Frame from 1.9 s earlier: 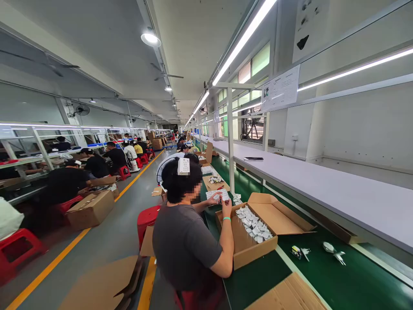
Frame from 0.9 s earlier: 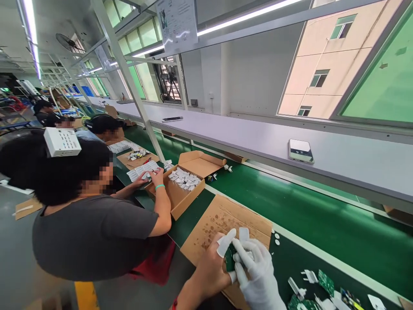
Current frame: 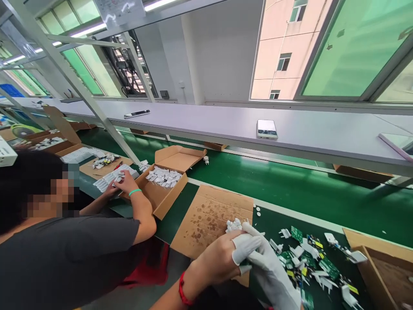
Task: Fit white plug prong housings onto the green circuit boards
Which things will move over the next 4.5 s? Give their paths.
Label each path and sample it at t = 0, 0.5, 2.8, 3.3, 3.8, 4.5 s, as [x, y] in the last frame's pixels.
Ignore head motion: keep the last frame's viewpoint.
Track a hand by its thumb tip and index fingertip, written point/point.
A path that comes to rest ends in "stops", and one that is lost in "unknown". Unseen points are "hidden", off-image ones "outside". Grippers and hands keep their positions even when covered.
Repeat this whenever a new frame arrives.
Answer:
green circuit board with white plug: [247, 261] [240, 235] [210, 266] [206, 266] [221, 261] hidden
small white soft pad: hidden [242, 232] hidden [208, 267] [222, 263] hidden
small white soft pad: hidden hidden hidden hidden [250, 233] [269, 258]
left hand: [255, 262]/[265, 243] [245, 246]/[259, 218] [212, 261]/[211, 261] [210, 257]/[214, 260] [217, 250]/[227, 255] unknown
right hand: [248, 250]/[241, 227] [243, 226]/[242, 209] [240, 240]/[234, 230] [235, 225]/[238, 232] [255, 234]/[253, 232] [275, 266]/[271, 251]

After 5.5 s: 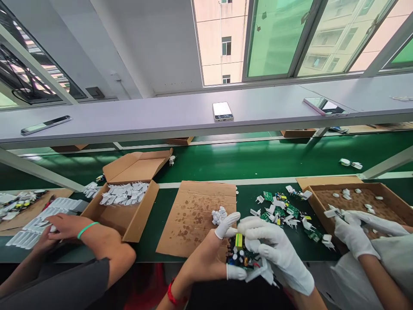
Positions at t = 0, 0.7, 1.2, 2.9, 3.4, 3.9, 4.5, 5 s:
green circuit board with white plug: [242, 255] [240, 278] [243, 297] [245, 284] [246, 285] [249, 253] [198, 180] [203, 153]
green circuit board with white plug: hidden hidden hidden hidden hidden hidden [262, 225] [255, 220]
small white soft pad: [252, 245] [248, 261] [255, 283] [257, 275] [258, 275] [256, 249] hidden hidden
left hand: [246, 280]/[238, 215] [222, 306]/[234, 221] outside/[240, 230] outside/[248, 230] outside/[243, 226] [253, 275]/[253, 224] [199, 190]/[199, 185] [219, 240]/[218, 236]
right hand: [260, 250]/[246, 239] [264, 273]/[237, 254] outside/[242, 291] [267, 292]/[245, 265] [271, 291]/[230, 266] [266, 237]/[249, 242] [261, 233]/[257, 226] [256, 226]/[254, 220]

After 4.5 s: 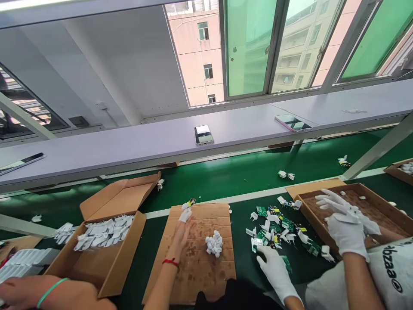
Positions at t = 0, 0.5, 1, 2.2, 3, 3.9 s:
green circuit board with white plug: [189, 205] [157, 184] stops
green circuit board with white plug: [260, 247] [253, 241] hidden [197, 281] outside [205, 286]
left hand: [190, 217]/[190, 210] [215, 275]/[215, 269] unknown
right hand: [261, 256]/[256, 248] [255, 248]/[252, 242] [208, 266]/[199, 266] [205, 276]/[198, 269] outside/[195, 286] [208, 283]/[198, 251]

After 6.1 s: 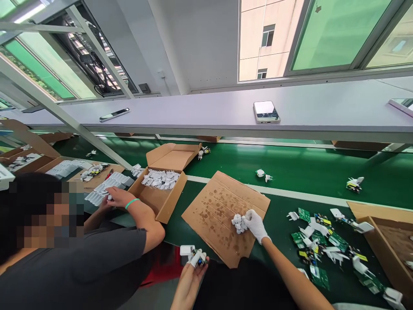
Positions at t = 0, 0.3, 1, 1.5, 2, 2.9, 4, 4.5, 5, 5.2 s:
green circuit board with white plug: hidden [208, 245] [242, 243] [255, 267] [266, 281] outside [257, 300] outside [258, 277] [257, 274]
small white soft pad: hidden [246, 210] [267, 229] [271, 250] [275, 267] hidden [259, 292] [259, 278] [259, 268] [262, 271]
right hand: [244, 217]/[248, 217] [249, 209]/[248, 209] [275, 241]/[267, 225] [278, 253]/[268, 244] [278, 273]/[275, 266] unknown

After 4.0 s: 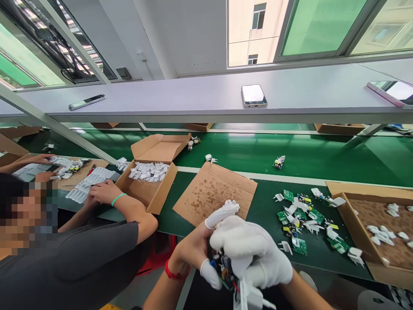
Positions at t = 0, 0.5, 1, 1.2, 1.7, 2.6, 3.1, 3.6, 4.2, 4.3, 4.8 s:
green circuit board with white plug: hidden hidden hidden hidden [218, 213] [204, 154] stops
stained cardboard sheet: [216, 200] [216, 200] [216, 200] [216, 200] [216, 200] [215, 202] [219, 204] [213, 198] [208, 205] stops
small white soft pad: [241, 264] [242, 253] [243, 244] [246, 247] [216, 218] hidden hidden hidden hidden hidden hidden
left hand: [208, 302]/[229, 210] outside/[239, 213] [236, 275]/[232, 216] [238, 265]/[243, 224] [224, 216]/[219, 205] [187, 200]/[185, 192] [183, 211]/[185, 207] [179, 205]/[181, 202] [172, 219]/[175, 218] [173, 218]/[176, 217] [205, 208]/[207, 204]

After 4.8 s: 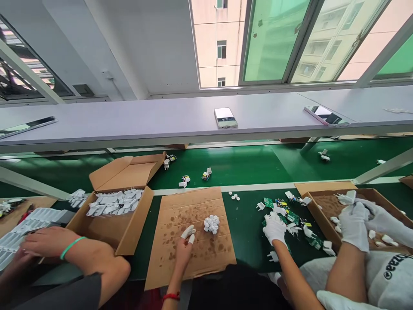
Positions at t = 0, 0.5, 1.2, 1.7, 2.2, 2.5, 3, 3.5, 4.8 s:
green circuit board with white plug: [270, 222] [271, 215] [196, 274] [191, 266] [205, 247] [226, 235] [257, 237] [259, 255] [250, 248]
small white soft pad: hidden hidden hidden hidden [219, 223] [229, 227] [266, 238] [268, 255] hidden
left hand: [191, 236]/[193, 230] [208, 255]/[207, 248] [190, 266]/[195, 260] [182, 268]/[191, 259] [200, 250]/[204, 243] [233, 249]/[229, 221] [269, 264]/[259, 217] [257, 261]/[247, 213] [269, 277]/[260, 229]
right hand: [266, 227]/[262, 218] [267, 214]/[263, 210] [217, 220]/[214, 220] [210, 225]/[212, 224] [218, 216]/[218, 221] [238, 218]/[230, 213] [266, 239]/[261, 215] [264, 258]/[254, 231] [280, 220]/[270, 218]

